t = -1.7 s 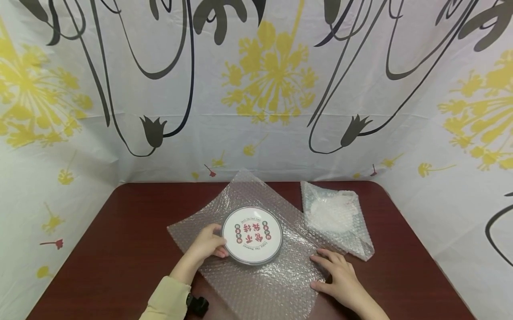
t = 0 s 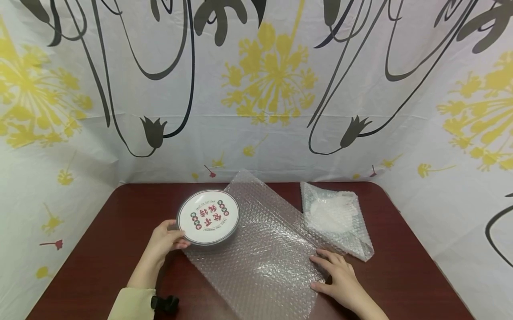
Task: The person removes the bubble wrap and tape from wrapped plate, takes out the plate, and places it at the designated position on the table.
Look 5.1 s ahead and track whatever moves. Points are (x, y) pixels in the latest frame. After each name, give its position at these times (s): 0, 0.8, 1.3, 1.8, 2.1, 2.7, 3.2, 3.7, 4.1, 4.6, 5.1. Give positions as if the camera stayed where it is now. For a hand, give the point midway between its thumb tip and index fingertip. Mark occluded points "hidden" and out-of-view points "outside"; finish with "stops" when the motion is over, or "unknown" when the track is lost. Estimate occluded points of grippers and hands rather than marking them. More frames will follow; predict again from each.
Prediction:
white plate with red characters: (208, 217) (185, 212) (171, 209) (161, 209) (157, 210) (152, 214) stops
left hand: (185, 227) (164, 227) (151, 228) (144, 230) (139, 232) (135, 236) (134, 237) (137, 236) (137, 236) (139, 237) (144, 239)

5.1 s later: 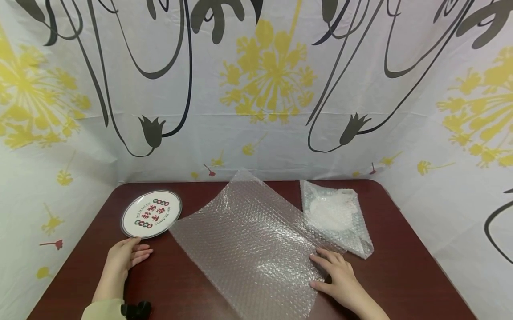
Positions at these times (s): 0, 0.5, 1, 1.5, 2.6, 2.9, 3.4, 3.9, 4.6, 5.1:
left hand: (144, 239) (148, 241) (155, 227) (178, 215) (229, 200) (242, 195) (264, 189) (280, 188) (301, 190) (305, 193)
right hand: (313, 270) (314, 270) (318, 269) (324, 264) (354, 226) (364, 218) (374, 210) (379, 211) (377, 212) (377, 216)

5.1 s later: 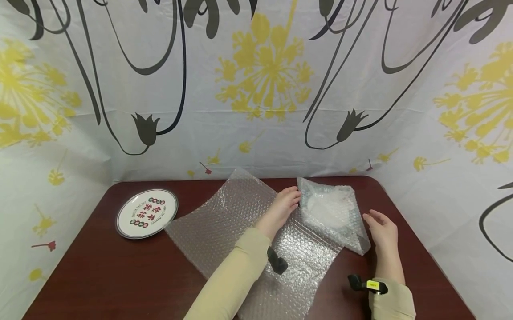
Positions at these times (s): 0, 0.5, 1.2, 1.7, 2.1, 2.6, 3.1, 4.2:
bubble-wrapped plate: (330, 211) (330, 211) (330, 211) (331, 211) (335, 207) (340, 203) stops
left hand: (302, 191) (302, 192) (305, 198) (308, 198) (309, 195) (312, 191) (315, 192) (315, 199)
right hand: (374, 212) (370, 213) (363, 214) (363, 217) (368, 212) (374, 207) stops

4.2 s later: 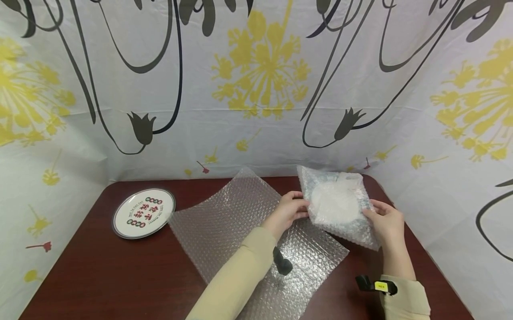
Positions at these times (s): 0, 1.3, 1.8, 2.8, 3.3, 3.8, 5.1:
bubble-wrapped plate: (337, 203) (318, 205) (305, 209) (275, 222) (263, 226) (259, 229) (256, 234)
left hand: (313, 198) (294, 204) (281, 208) (250, 222) (238, 227) (234, 230) (231, 236)
right hand: (372, 204) (355, 205) (341, 208) (311, 219) (298, 222) (292, 226) (287, 230)

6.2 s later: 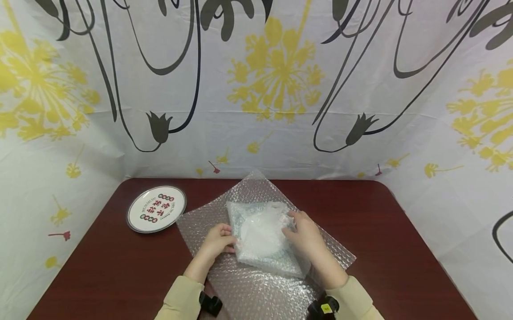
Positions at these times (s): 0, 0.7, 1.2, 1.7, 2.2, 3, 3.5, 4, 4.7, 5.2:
right hand: (290, 221) (264, 226) (259, 228) (262, 225) (259, 224) (263, 220) (266, 215) (269, 215) (273, 211) (280, 204)

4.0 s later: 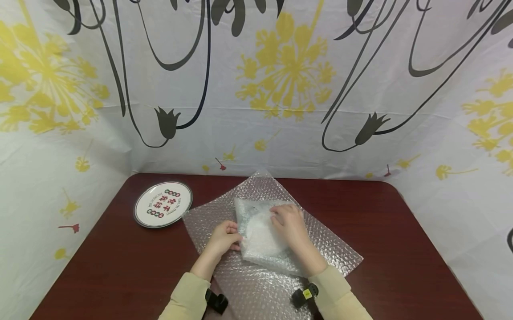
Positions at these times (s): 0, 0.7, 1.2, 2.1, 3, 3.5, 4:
right hand: (275, 214) (279, 210) (287, 203) (307, 200) (330, 205) (340, 208) (345, 212)

